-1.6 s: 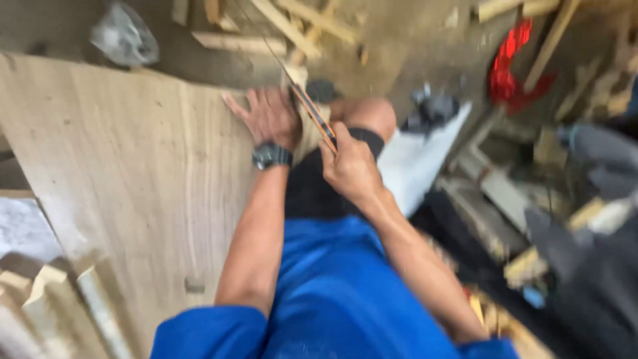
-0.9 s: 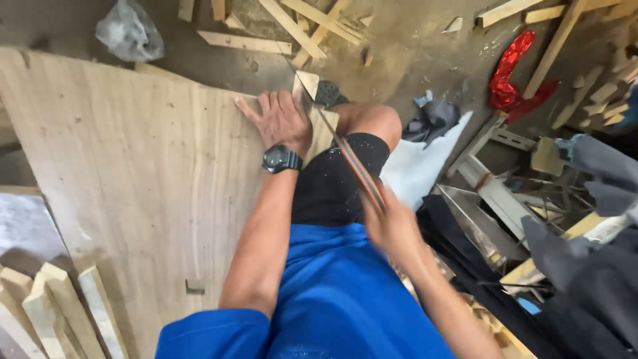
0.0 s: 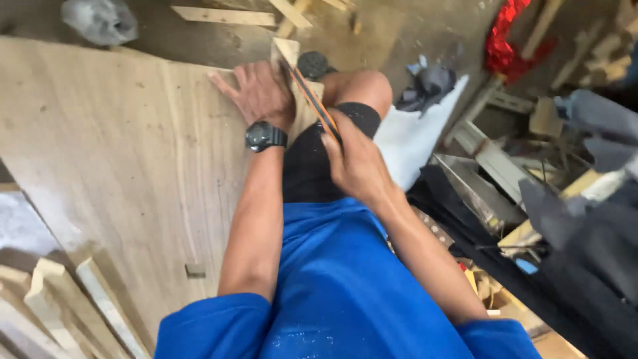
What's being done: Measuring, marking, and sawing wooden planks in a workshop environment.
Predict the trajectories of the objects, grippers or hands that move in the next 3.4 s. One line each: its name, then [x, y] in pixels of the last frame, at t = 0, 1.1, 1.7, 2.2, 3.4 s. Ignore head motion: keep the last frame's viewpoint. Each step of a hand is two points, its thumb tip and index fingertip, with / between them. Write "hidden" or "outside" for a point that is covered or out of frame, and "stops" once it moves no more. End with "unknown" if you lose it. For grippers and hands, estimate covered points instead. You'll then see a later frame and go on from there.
hand saw with orange handle: [295, 74] [286, 66] [284, 63] [281, 55] [408, 67]
long wooden plank with angled end: [282, 60] [282, 59] [285, 52] [283, 58] [263, 68]
right hand: [327, 139]/[327, 112] [320, 127]/[323, 116] [319, 121]/[319, 102] [309, 114]/[316, 105] [435, 152]/[439, 152]

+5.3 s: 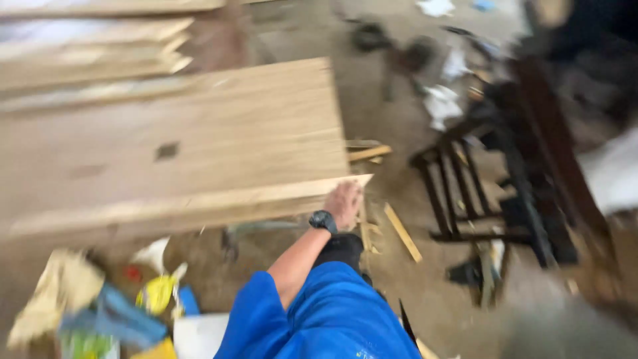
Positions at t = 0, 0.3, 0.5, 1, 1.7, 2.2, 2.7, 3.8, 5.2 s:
hand saw with orange handle: hidden [426, 300] [437, 248] [271, 176] [185, 131] [185, 131] [185, 131] hidden hidden
orange pencil: hidden [88, 170] [88, 170] [88, 170] [88, 170] [88, 170] [88, 170] [62, 142] hidden
left hand: [362, 196]/[359, 191] [315, 277]/[314, 281] [288, 291]/[289, 304] [243, 290]/[242, 293] [224, 322]/[232, 323] [272, 346]/[278, 349] outside outside outside

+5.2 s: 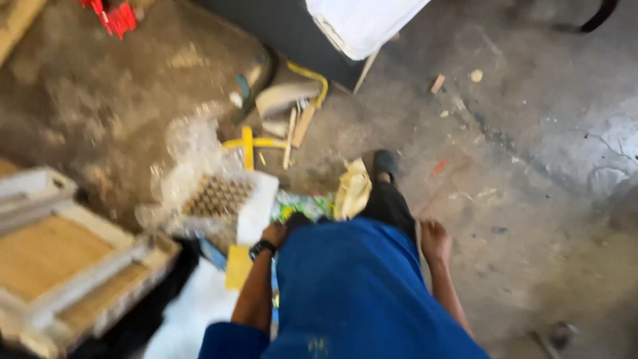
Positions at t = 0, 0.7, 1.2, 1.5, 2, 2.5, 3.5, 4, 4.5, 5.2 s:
orange pencil: hidden [474, 142] outside outside outside outside outside outside outside outside
left hand: [288, 223]/[284, 228] [405, 209]/[393, 162] [421, 117]/[392, 77] [467, 77]/[431, 52] [495, 76]/[454, 62] [512, 118]/[456, 100] [510, 135]/[457, 119] [509, 137]/[455, 121] [503, 134]/[455, 119] [493, 134]/[450, 123]
right hand: [422, 220]/[427, 223] [464, 154]/[463, 159] outside outside outside outside outside outside outside outside

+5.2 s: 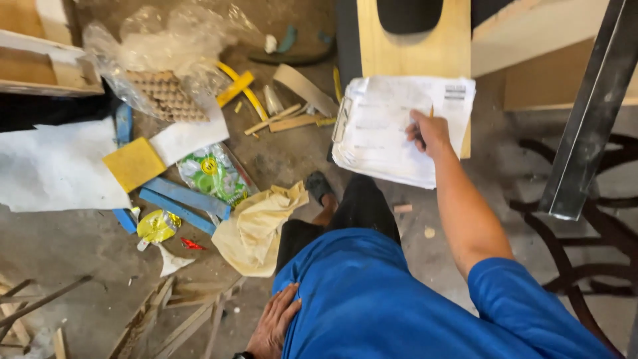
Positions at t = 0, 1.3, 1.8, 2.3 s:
orange pencil: [432, 113] hidden [436, 88] hidden
left hand: [303, 342]/[300, 298] outside/[343, 300] outside/[384, 354] outside
right hand: [411, 112]/[410, 129] [422, 92]/[420, 105] [424, 91]/[415, 106] [347, 169]/[344, 168]

